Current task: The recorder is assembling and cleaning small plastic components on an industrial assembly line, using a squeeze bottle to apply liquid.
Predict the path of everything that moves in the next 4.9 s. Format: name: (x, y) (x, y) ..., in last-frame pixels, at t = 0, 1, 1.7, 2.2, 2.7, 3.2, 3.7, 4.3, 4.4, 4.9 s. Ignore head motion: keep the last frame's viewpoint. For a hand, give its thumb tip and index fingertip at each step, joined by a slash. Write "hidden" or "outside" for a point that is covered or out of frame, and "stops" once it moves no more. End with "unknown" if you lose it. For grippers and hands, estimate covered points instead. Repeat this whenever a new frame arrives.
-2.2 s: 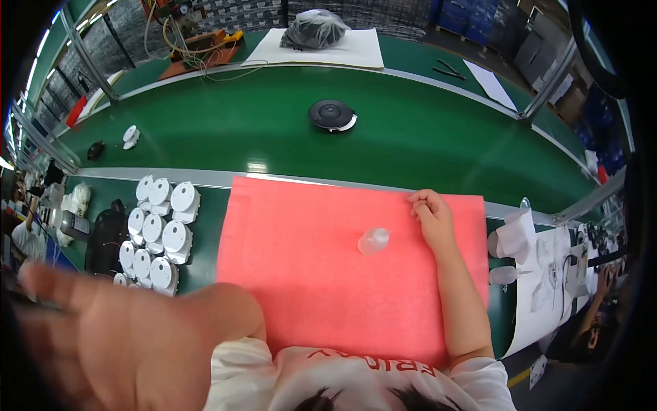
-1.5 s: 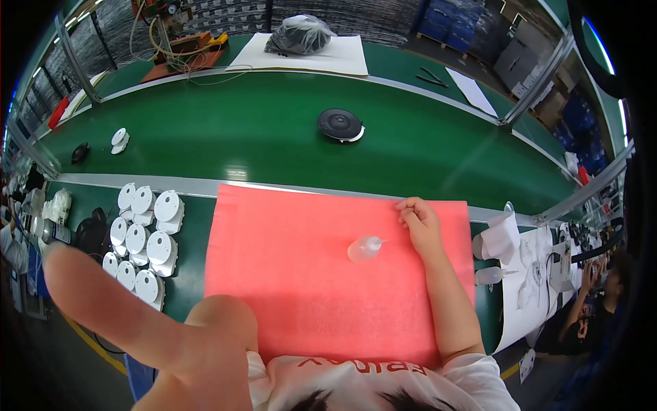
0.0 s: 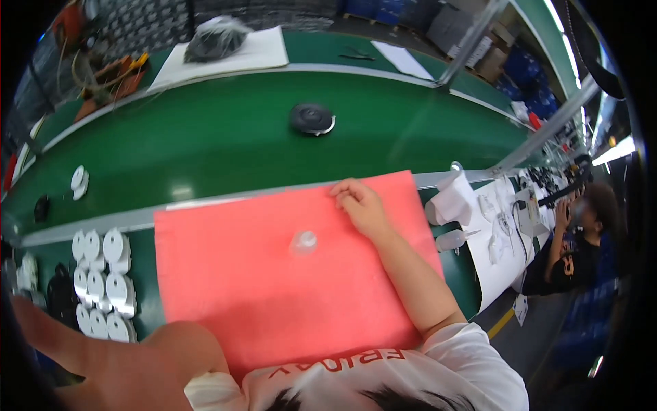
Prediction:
white plastic component with wire: (79, 182) (79, 182) (79, 182) (79, 182) (79, 182) (79, 182) (79, 182) (79, 182) (79, 182) (195, 131)
right hand: (341, 194)/(334, 192) (341, 195)/(334, 192) (347, 194)/(339, 192) (346, 192)/(339, 192) (346, 195)/(338, 193) (344, 195)/(336, 193) (337, 197)/(329, 194) (361, 299)/(333, 293) (348, 311)/(315, 295) (328, 306)/(293, 277)

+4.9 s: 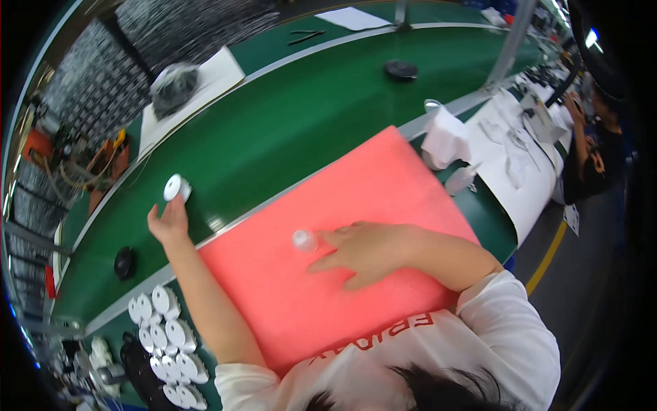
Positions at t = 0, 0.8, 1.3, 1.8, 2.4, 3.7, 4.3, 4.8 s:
translucent squeeze bottle: (306, 241) (356, 173) (461, 292) (438, 301) (432, 306) (432, 324) (428, 322) (391, 224)
white plastic component with wire: (177, 190) (201, 154) (333, 241) (331, 252) (322, 256) (301, 272) (289, 273) (275, 272)
left hand: (155, 204)/(171, 194) (158, 187)/(164, 170) (338, 284)/(326, 254) (343, 295)/(333, 266) (342, 297)/(328, 264) (259, 263)/(291, 236) (240, 244)/(286, 225) (233, 243)/(276, 222)
right hand: (350, 289)/(310, 273) (338, 197)/(347, 151) (427, 347)/(460, 262) (410, 353)/(425, 274) (404, 353)/(418, 280) (404, 361)/(436, 325) (396, 353)/(426, 323) unknown

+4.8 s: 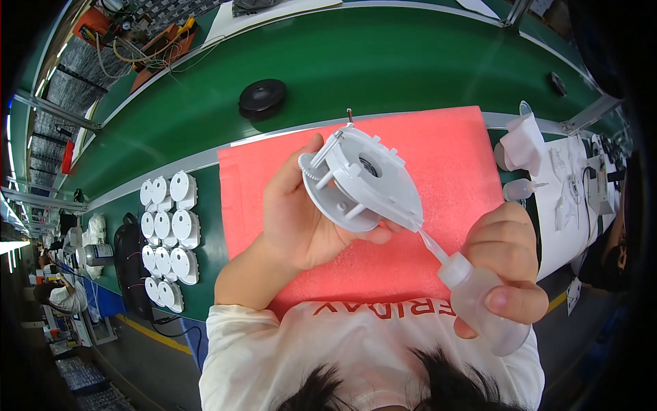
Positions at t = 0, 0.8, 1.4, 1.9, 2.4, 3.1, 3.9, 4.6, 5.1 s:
translucent squeeze bottle: (470, 184) (445, 111) (441, 101) (402, 115) (401, 117) (399, 120) (408, 115) (405, 126) (384, 133)
white plastic component with wire: (359, 180) (369, 73) (369, 109) stops
white plastic component with wire: (170, 297) (170, 297) (170, 297) (170, 297) (170, 293) (172, 310) (176, 225) (216, 88) (179, 111)
left hand: (302, 139)/(367, 132) (375, 86)/(364, 63) (348, 206)/(348, 186) (332, 201)/(335, 184) (160, 297)/(154, 307) (164, 312)/(166, 318) (204, 76)/(195, 83) (194, 88)/(186, 97) (156, 111)/(155, 124)

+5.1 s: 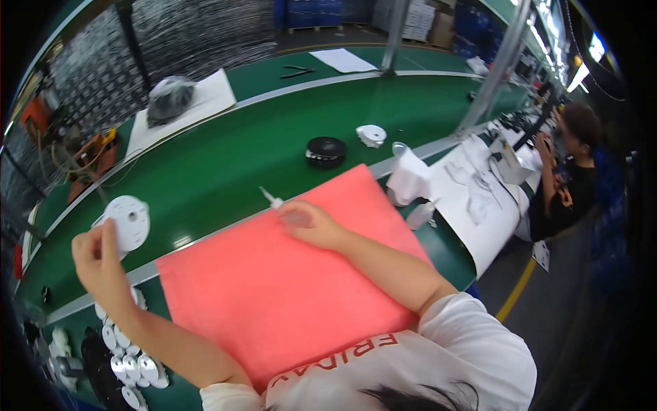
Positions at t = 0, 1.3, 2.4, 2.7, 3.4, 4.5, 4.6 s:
white plastic component with wire: (125, 224) (91, 213) (88, 228) (90, 224) (94, 222) stops
left hand: (108, 223)/(108, 235) (74, 226)/(80, 226) (65, 237)/(66, 225) (67, 234)/(69, 223) (72, 231)/(75, 222) stops

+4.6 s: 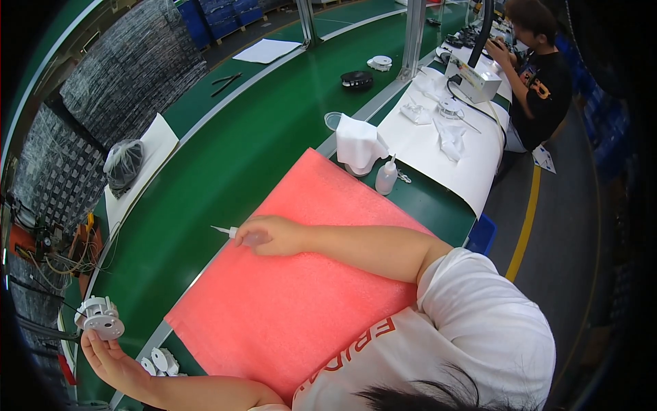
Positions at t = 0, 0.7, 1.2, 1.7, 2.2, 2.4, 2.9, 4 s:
translucent squeeze bottle: (251, 237) (253, 234) (264, 230) (261, 230) (253, 232) stops
white plastic component with wire: (100, 319) (104, 313) (115, 301) (126, 294) (128, 293) (127, 295) (126, 292) (136, 286)
left hand: (87, 335)/(86, 326) (92, 330)/(91, 321) (107, 305)/(103, 305) (120, 291)/(114, 301) (122, 290)/(118, 298) (123, 292)/(117, 301) (119, 289)/(118, 300) (136, 279)/(125, 283)
right hand: (258, 249)/(241, 244) (259, 247)/(242, 240) (267, 243)/(253, 234) (265, 242)/(249, 234) (260, 248)/(234, 218) (261, 247)/(236, 208) (261, 246)/(237, 212) (258, 249)/(235, 221)

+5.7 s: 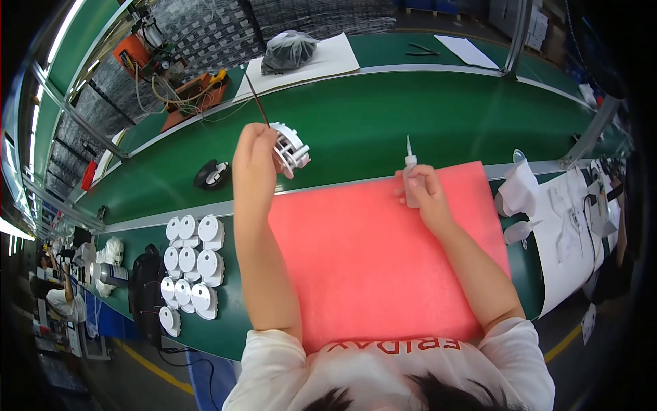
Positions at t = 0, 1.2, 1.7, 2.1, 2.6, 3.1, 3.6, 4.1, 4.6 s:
translucent squeeze bottle: (413, 185) (516, 191) (510, 271) (504, 272) (501, 275) (495, 283) (486, 290) (481, 296) (478, 299)
white plastic component with wire: (288, 148) (377, 162) (414, 198) (418, 202) (422, 206) (419, 207) (418, 201) (415, 196) (407, 193)
left hand: (276, 131)/(281, 134) (378, 190)/(370, 149) (413, 248)/(415, 207) unknown
right hand: (407, 190)/(409, 167) (488, 193)/(507, 159) (471, 309)/(524, 240) (464, 314)/(512, 246) (458, 300)/(508, 249) (454, 311)/(498, 263) (445, 314)/(495, 273) (439, 316)/(487, 287) (439, 318)/(488, 295)

